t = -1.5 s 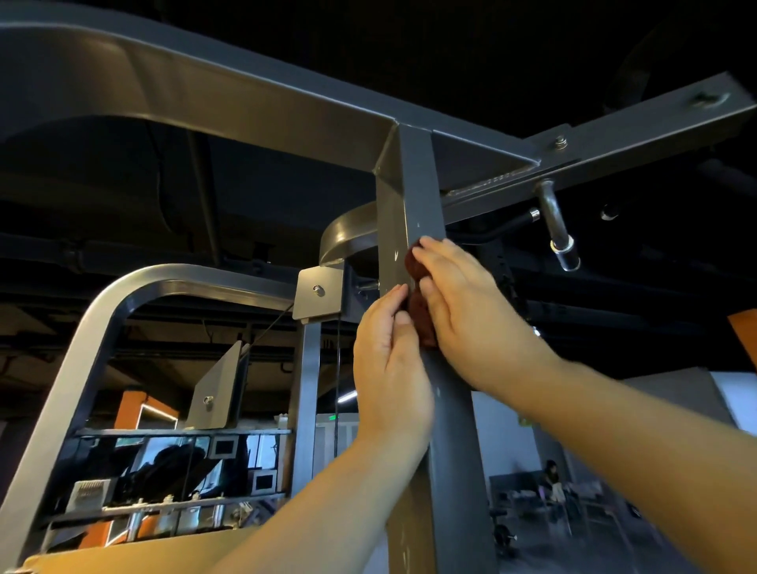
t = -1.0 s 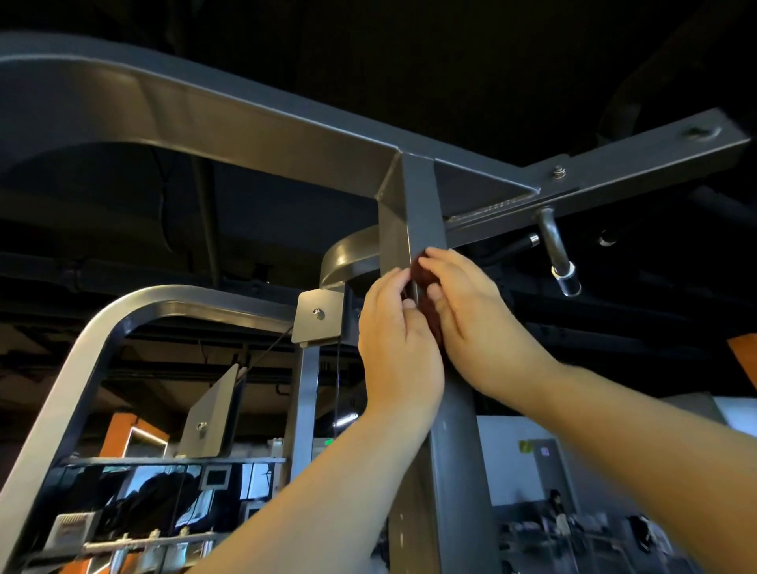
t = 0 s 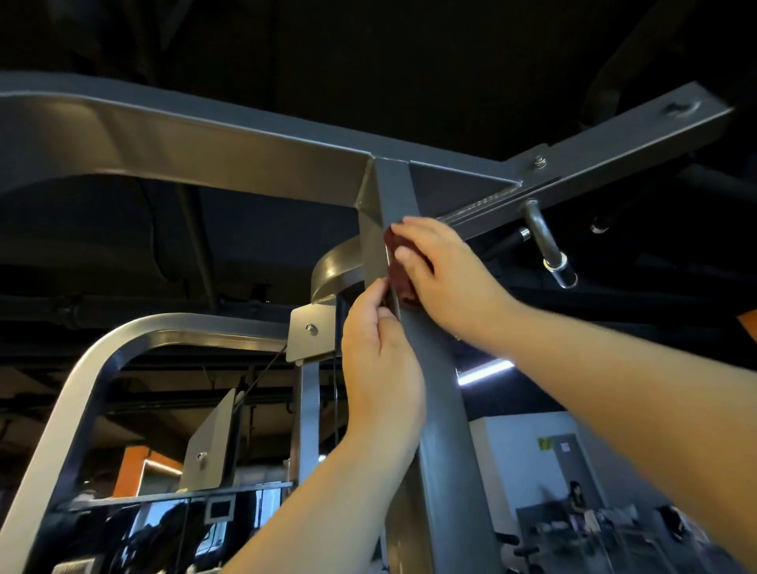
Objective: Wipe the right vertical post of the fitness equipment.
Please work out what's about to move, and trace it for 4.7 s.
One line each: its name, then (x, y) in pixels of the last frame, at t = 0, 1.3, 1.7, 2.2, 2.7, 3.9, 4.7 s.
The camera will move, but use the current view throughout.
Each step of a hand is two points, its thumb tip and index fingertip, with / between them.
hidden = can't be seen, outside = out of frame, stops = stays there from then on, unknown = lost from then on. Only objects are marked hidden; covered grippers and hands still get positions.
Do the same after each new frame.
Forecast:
dark red cleaning cloth: (401, 265) (428, 385) (434, 420) (433, 425) (409, 398) (376, 320) (371, 289)
left hand: (382, 304)/(390, 269) (392, 406)/(391, 350) (398, 460)/(394, 391) (405, 475)/(396, 410) (388, 462)/(367, 397) (388, 312)/(402, 296) (371, 289)/(399, 284)
right hand: (402, 252)/(394, 222) (432, 386)/(410, 327) (434, 410)/(417, 350) (438, 419)/(422, 356) (419, 407)/(402, 349) (412, 333)/(391, 289) (388, 305)/(387, 262)

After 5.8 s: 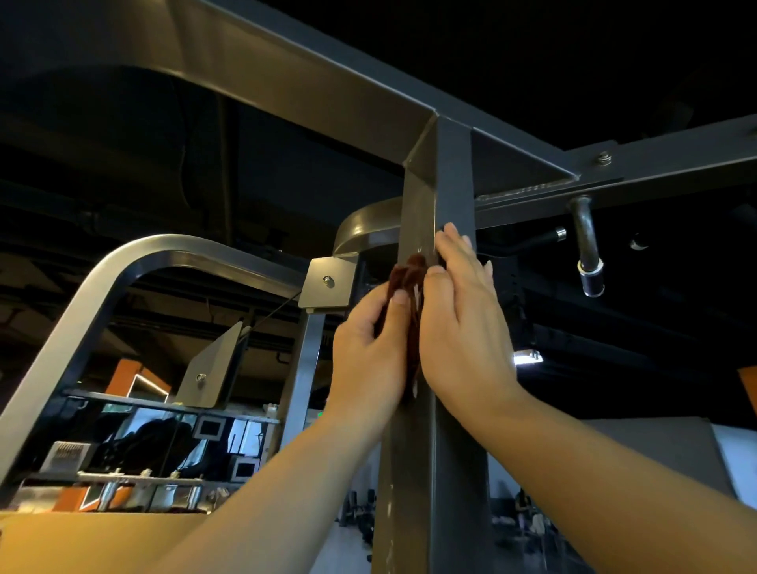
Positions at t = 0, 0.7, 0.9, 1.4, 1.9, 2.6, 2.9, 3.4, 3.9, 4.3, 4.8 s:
dark red cleaning cloth: (409, 296) (419, 277) (421, 260) (417, 277) (411, 285) (421, 264) (412, 381) (404, 367) (415, 373) (408, 381) (415, 383)
left hand: (407, 293)/(434, 295) (423, 283)/(428, 261) (416, 249)/(437, 256) (407, 282)/(428, 265) (413, 303)/(425, 275) (416, 248)/(425, 234) (404, 377)/(416, 340) (394, 361)/(413, 329) (407, 367)/(413, 321) (398, 378)/(412, 341) (407, 384)/(410, 343)
right hand: (439, 267)/(438, 225) (440, 272)/(436, 227) (439, 270)/(437, 228) (436, 269)/(434, 226) (436, 275)/(434, 226) (445, 278)/(439, 230) (441, 280)/(437, 233) (439, 302)/(439, 244) (442, 305)/(437, 249) (442, 306)/(440, 251) (445, 316)/(442, 263)

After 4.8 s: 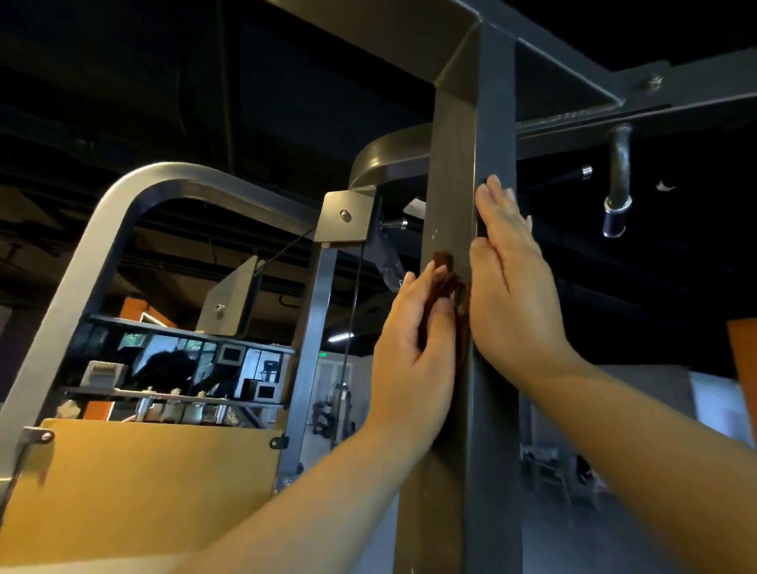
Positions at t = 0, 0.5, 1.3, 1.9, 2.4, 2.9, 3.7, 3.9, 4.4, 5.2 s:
dark red cleaning cloth: (451, 302) (449, 318) (447, 272) (442, 293) (441, 309) (439, 284) (433, 295) (438, 256) (441, 268) (450, 310)
left hand: (443, 302)/(447, 265) (443, 320)/(443, 274) (447, 280)/(452, 245) (446, 305)/(447, 260) (435, 314)/(445, 272) (426, 276)/(442, 250) (423, 292)/(429, 258) (427, 251)/(445, 227) (430, 266)/(446, 239) (435, 311)/(441, 265)
right hand: (485, 238)/(483, 184) (485, 252)/(483, 201) (474, 263)/(479, 205) (475, 265)/(483, 203) (477, 260)/(483, 198) (480, 260)/(485, 199) (478, 264)/(483, 201) (477, 263)/(484, 201) (478, 263)/(484, 203) (484, 261)/(481, 205)

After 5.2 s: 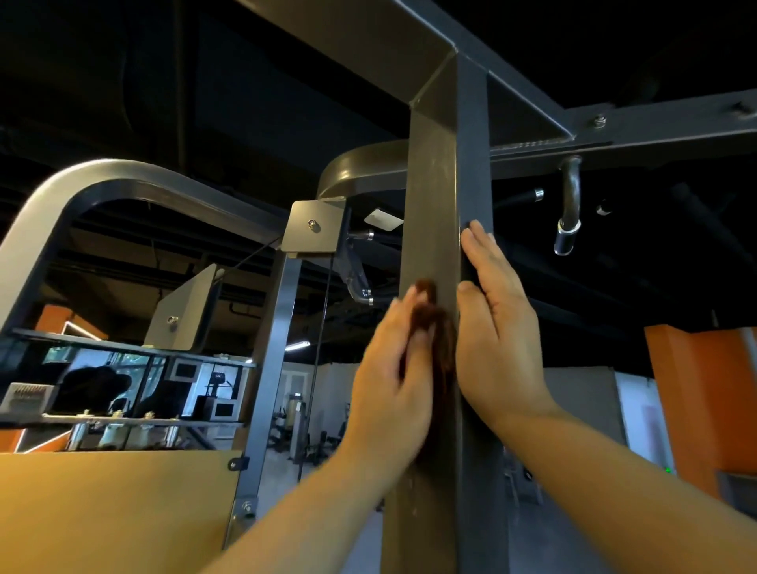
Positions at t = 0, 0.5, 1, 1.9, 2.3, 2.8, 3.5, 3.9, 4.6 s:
dark red cleaning cloth: (435, 329) (436, 412) (428, 446) outside (422, 550) outside (418, 449) (408, 478) (458, 421)
left hand: (421, 329)/(425, 284) (426, 428)/(426, 368) (413, 444)/(414, 386) outside/(391, 509) (402, 547)/(402, 477) outside/(405, 520) (399, 435)/(398, 384) (392, 466)/(398, 419) (448, 449)/(447, 387)
right hand: (468, 281)/(465, 228) (461, 358)/(474, 298) (462, 362)/(473, 301) (465, 419)/(472, 350) (463, 482)/(477, 408) (463, 487)/(473, 410) (463, 490)/(475, 413) (461, 488)/(475, 412) (478, 444)/(475, 373)

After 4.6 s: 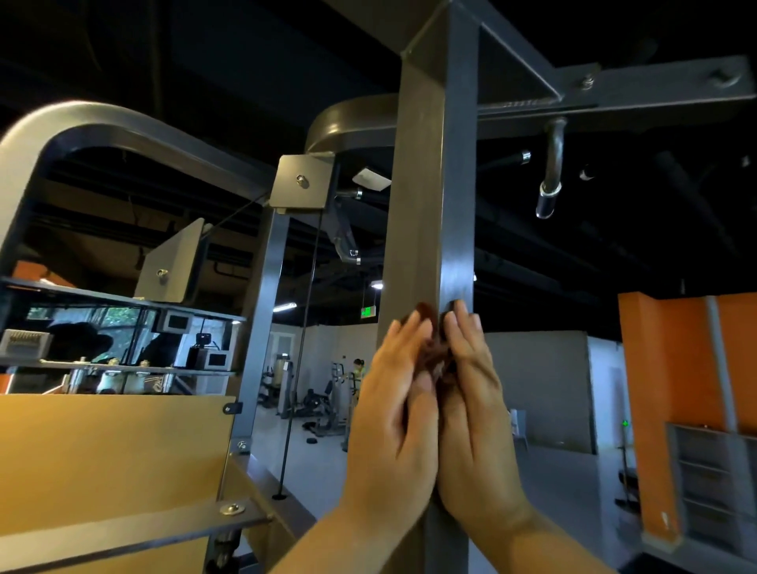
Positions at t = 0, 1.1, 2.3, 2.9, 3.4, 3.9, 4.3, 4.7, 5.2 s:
dark red cleaning cloth: (433, 353) (387, 506) outside outside outside outside outside outside outside
left hand: (423, 375)/(425, 324) (377, 510)/(373, 448) (362, 572)/(357, 510) outside/(365, 538) outside/(371, 554) outside outside/(375, 534) outside/(363, 531) outside
right hand: (449, 370)/(449, 313) (434, 395)/(444, 333) (439, 511)/(447, 445) (439, 516)/(448, 449) (438, 520)/(448, 453) (438, 533)/(446, 465) (437, 550)/(446, 479) (439, 564)/(447, 492) outside/(448, 544)

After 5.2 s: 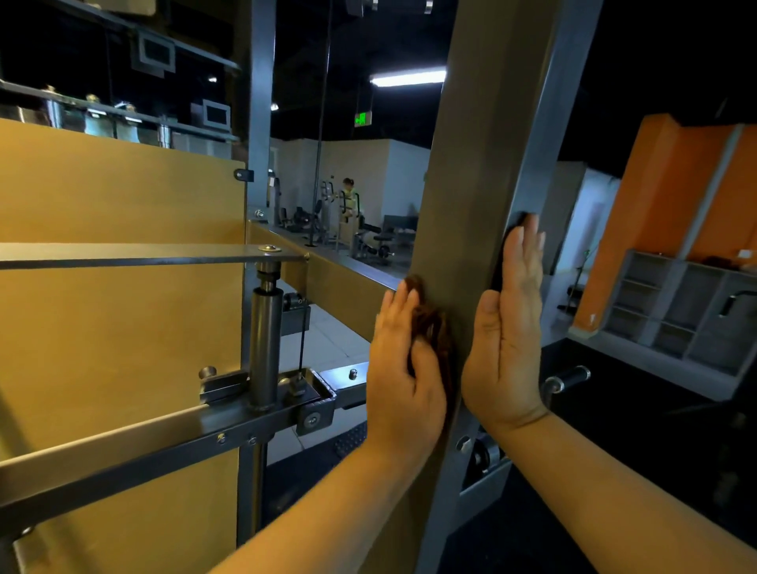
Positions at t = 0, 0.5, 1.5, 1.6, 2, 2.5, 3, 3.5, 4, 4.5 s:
dark red cleaning cloth: (432, 334) (444, 307) (438, 299) (435, 305) (433, 318) (432, 314) (417, 320) (425, 332) (415, 345) (423, 377)
left hand: (413, 337)/(409, 286) (424, 316)/(417, 265) (423, 306)/(418, 265) (422, 317)/(416, 277) (420, 322)/(424, 289) (429, 311)/(399, 263) (423, 315)/(402, 276) (411, 312)/(417, 290) (413, 348)/(415, 313) (412, 371)/(413, 336)

